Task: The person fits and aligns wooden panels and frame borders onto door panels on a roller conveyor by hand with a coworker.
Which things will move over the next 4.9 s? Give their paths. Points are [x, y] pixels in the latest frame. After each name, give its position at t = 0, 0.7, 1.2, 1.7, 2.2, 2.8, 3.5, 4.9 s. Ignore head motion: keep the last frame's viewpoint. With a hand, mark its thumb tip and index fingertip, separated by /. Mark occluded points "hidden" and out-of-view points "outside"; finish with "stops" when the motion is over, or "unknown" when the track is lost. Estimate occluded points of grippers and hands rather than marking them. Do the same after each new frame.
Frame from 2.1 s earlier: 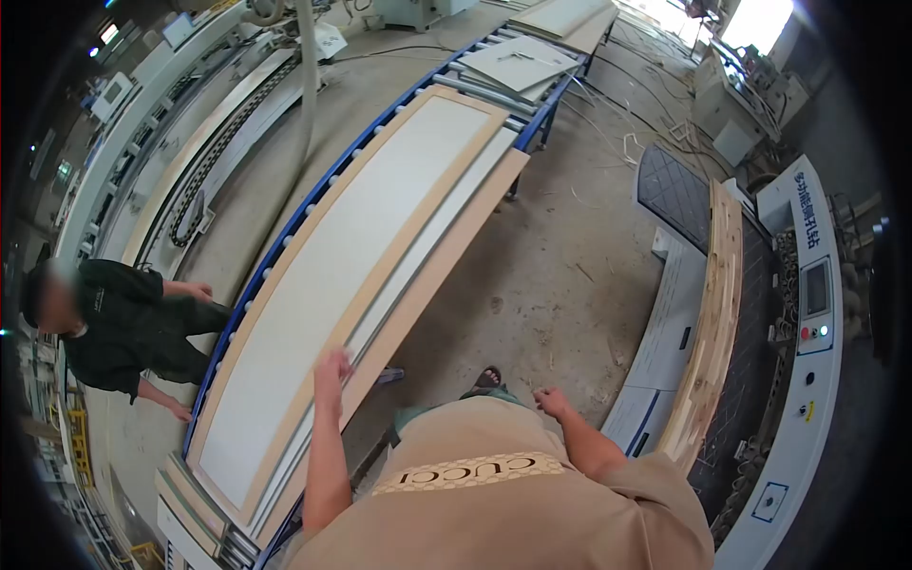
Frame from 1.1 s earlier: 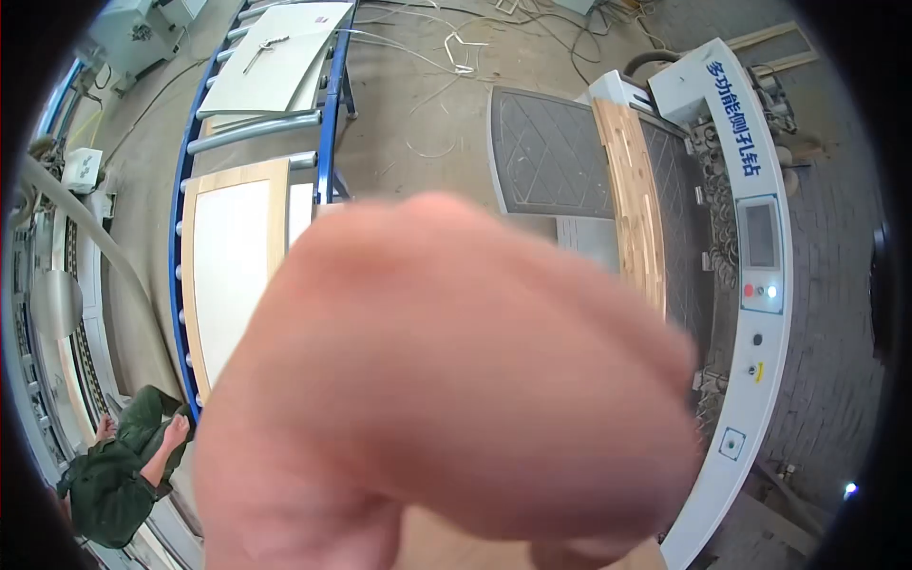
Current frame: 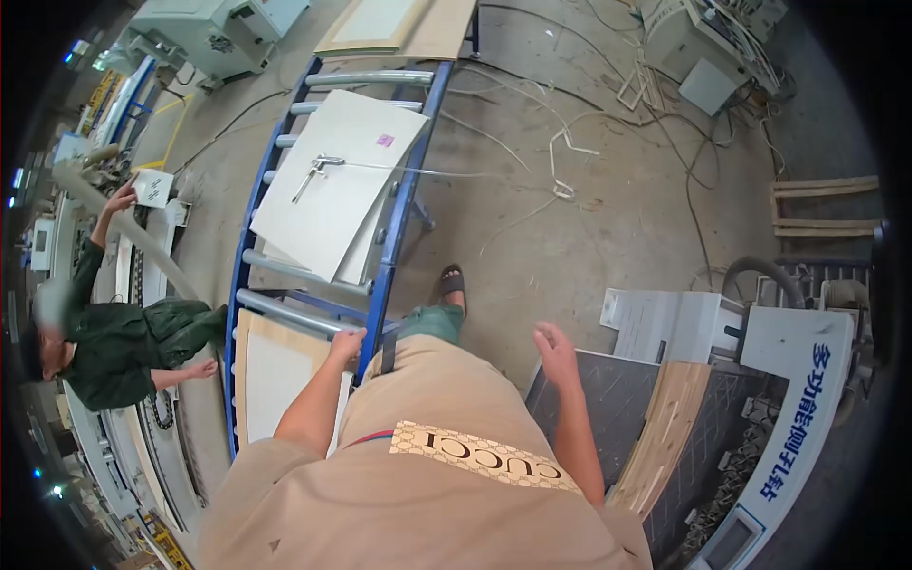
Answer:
long wooden frame border with pink label: [376, 21] [376, 21] [376, 21] [376, 21] [376, 21] [376, 21] [376, 21] outside
long white panel with green edges: [376, 19] [376, 19] [376, 19] [376, 19] [376, 19] [376, 19] [376, 19] outside
left hand: [367, 327]/[365, 339] [469, 145]/[463, 158] [539, 143]/[539, 157] [518, 46]/[515, 55] outside outside outside outside
right hand: [539, 333]/[539, 325] [621, 203]/[617, 204] [682, 95]/[679, 97] [641, 61]/[640, 66] [617, 34]/[617, 39] outside outside outside

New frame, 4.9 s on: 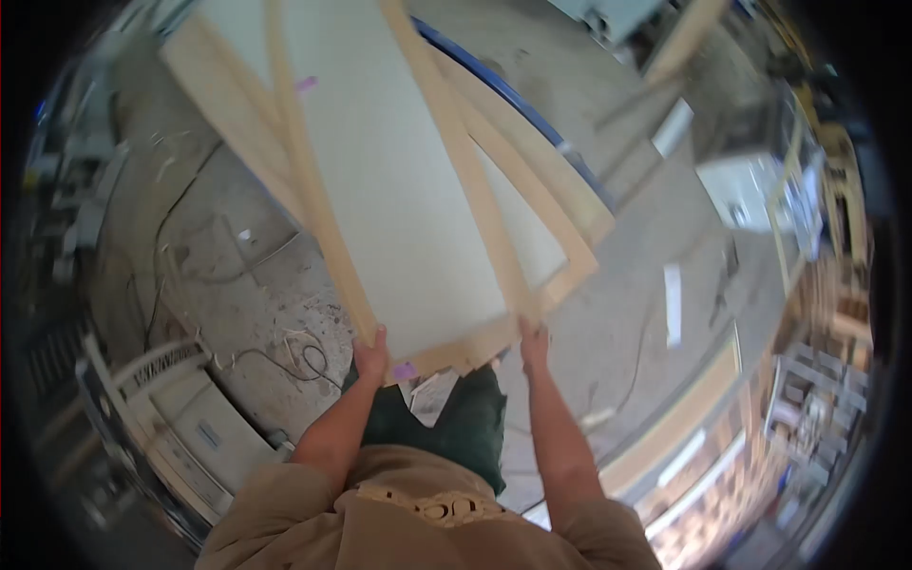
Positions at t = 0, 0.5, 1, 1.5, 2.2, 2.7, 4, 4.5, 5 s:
long wooden frame border with pink label: [392, 185] [420, 132] [409, 182] [466, 333] [433, 313] [403, 296] [171, 134] [127, 219] [114, 262]
long white panel with green edges: [392, 185] [420, 132] [423, 180] [490, 322] [520, 429] [425, 290] [283, 102] [297, 139] [311, 130]
left hand: [382, 330]/[367, 336] [415, 328]/[411, 329] [431, 316]/[428, 312] [533, 424]/[490, 347] [501, 452]/[519, 409] [542, 461]/[492, 407] [395, 426]/[360, 392] [285, 449]/[265, 421] [251, 476]/[224, 449]
right hand: [522, 318]/[534, 318] [594, 353]/[597, 350] [535, 443]/[557, 404] [516, 442]/[538, 413] [520, 448]/[538, 426] [505, 465]/[524, 445] [454, 358]/[429, 358] [453, 356]/[432, 357] [502, 338]/[484, 344]

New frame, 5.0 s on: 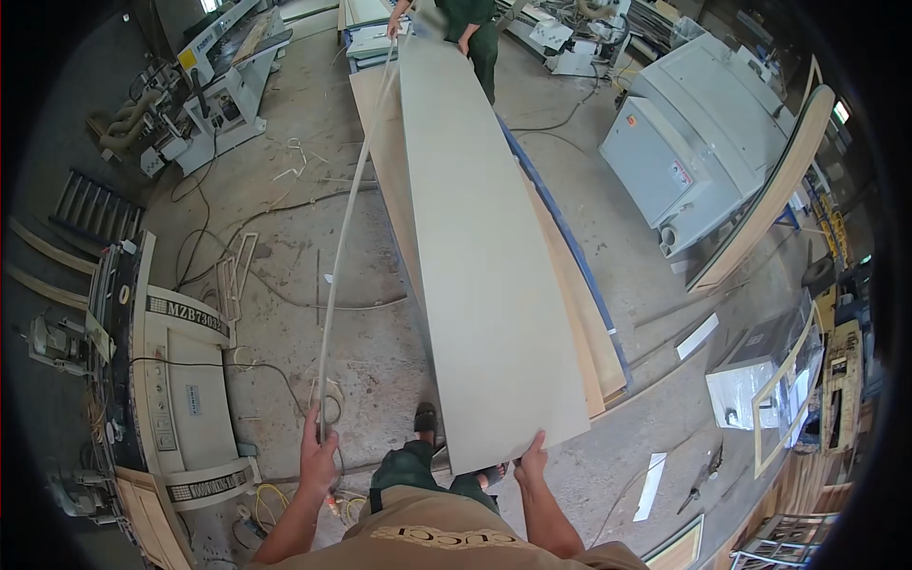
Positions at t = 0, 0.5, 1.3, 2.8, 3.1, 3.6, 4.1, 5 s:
long wooden frame border with pink label: [345, 228] [380, 260] [411, 285] [489, 229] stops
long white panel with green edges: [484, 249] [504, 290] [520, 285] [491, 229] stops
left hand: [338, 436]/[320, 406] [353, 459]/[331, 425] [421, 475]/[395, 440] [346, 468]/[339, 467] [303, 445]/[296, 442] [292, 331]/[290, 333] [264, 272]/[261, 274] [447, 143]/[452, 144]
right hand: [542, 430]/[524, 435] [558, 425]/[556, 437] [570, 430]/[573, 434] [536, 464]/[532, 464] [466, 438]/[467, 443] [413, 358]/[413, 363] [411, 244]/[417, 252] [404, 271]/[402, 275]

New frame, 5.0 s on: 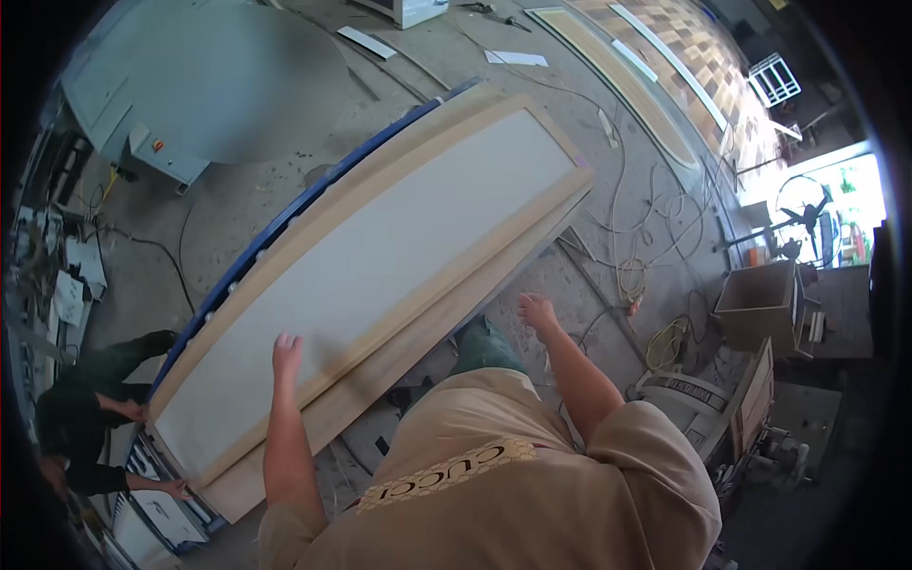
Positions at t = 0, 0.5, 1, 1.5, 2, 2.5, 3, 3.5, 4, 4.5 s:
long wooden frame border with pink label: [363, 271] [427, 214] [428, 205] [447, 203] [455, 204] [457, 205] [459, 209] [408, 217] [297, 323] [297, 323]
long white panel with green edges: [363, 271] [363, 271] [427, 214] [445, 211] [453, 209] [456, 207] [461, 206] [407, 222] stops
left hand: [300, 338]/[294, 334] [395, 176]/[375, 160] [395, 176]/[376, 163] [397, 173]/[382, 160] [411, 163]/[399, 149] [416, 160]/[402, 148] [414, 160]/[404, 147] [409, 168]/[399, 153] [383, 340]/[359, 334] [368, 547]/[368, 553]
right hand: [520, 294]/[516, 298] [511, 218]/[512, 227] [506, 213]/[507, 222] [507, 215]/[508, 224] [518, 215]/[520, 221] [519, 207]/[523, 210] [526, 206]/[529, 210] [526, 215]/[525, 219] [502, 300]/[504, 301] [347, 403]/[355, 398]

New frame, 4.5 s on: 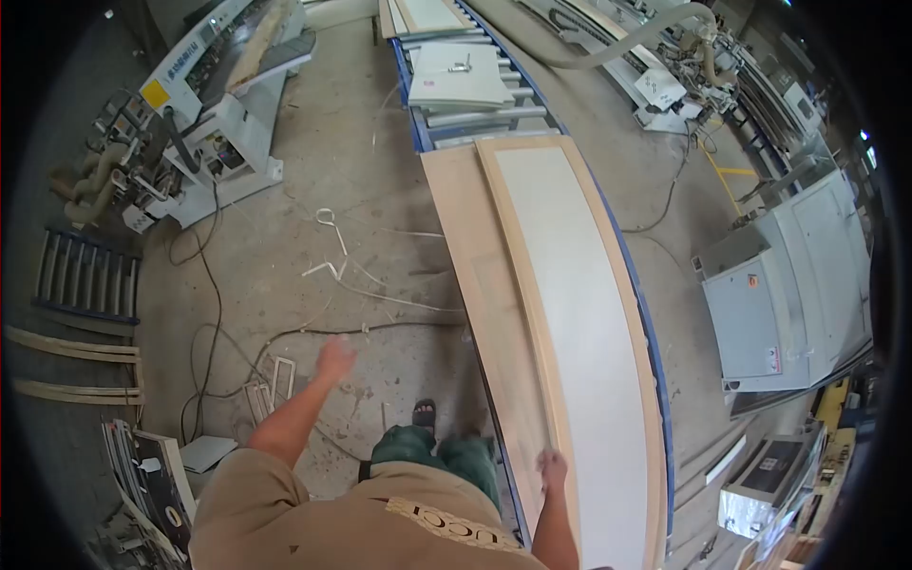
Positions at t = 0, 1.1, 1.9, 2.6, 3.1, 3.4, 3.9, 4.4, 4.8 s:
long wooden frame border with pink label: [587, 335] [553, 240] [550, 224] [557, 199] stops
long white panel with green edges: [589, 335] [555, 240] [552, 224] [558, 206] [563, 201] [562, 201] [562, 191] [555, 204] [558, 203]
left hand: [357, 354]/[344, 341] [504, 211]/[495, 215] [514, 213]/[499, 218] [506, 144]/[503, 132] [511, 143]/[507, 134] [512, 143]/[508, 133] [511, 143]/[507, 134] [534, 144]/[529, 134] [535, 144]/[529, 134]
right hand: [546, 452]/[542, 456] [590, 208]/[597, 208] [595, 204]/[604, 202] [556, 198]/[565, 191] stops

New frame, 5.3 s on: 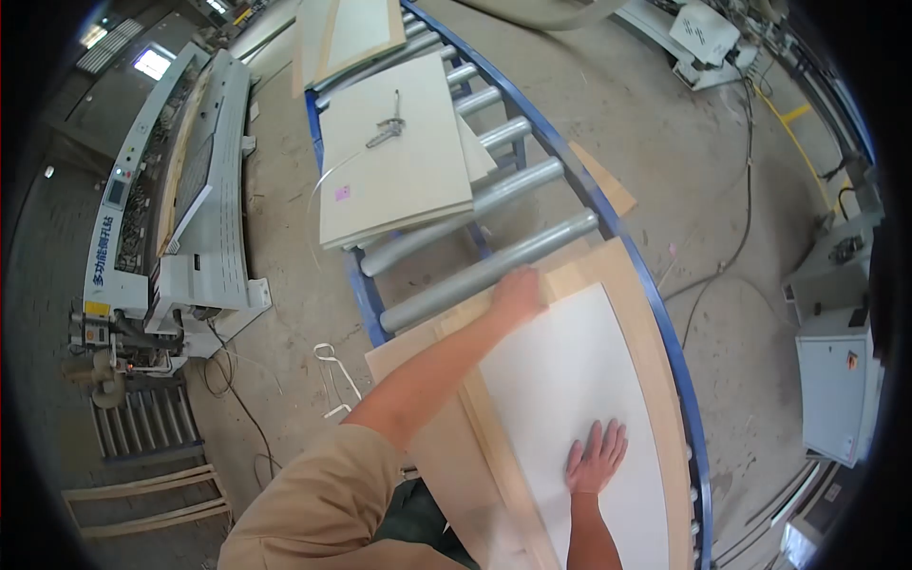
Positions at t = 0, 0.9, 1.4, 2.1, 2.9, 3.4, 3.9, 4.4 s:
long wooden frame border with pink label: [591, 435] [670, 560] stops
long white panel with green edges: [591, 435] [673, 560] stops
left hand: [545, 306]/[534, 282] [494, 517]/[471, 492] outside/[477, 567] outside outside outside stops
right hand: [581, 444]/[600, 423] [551, 499]/[575, 482] outside outside outside outside outside outside

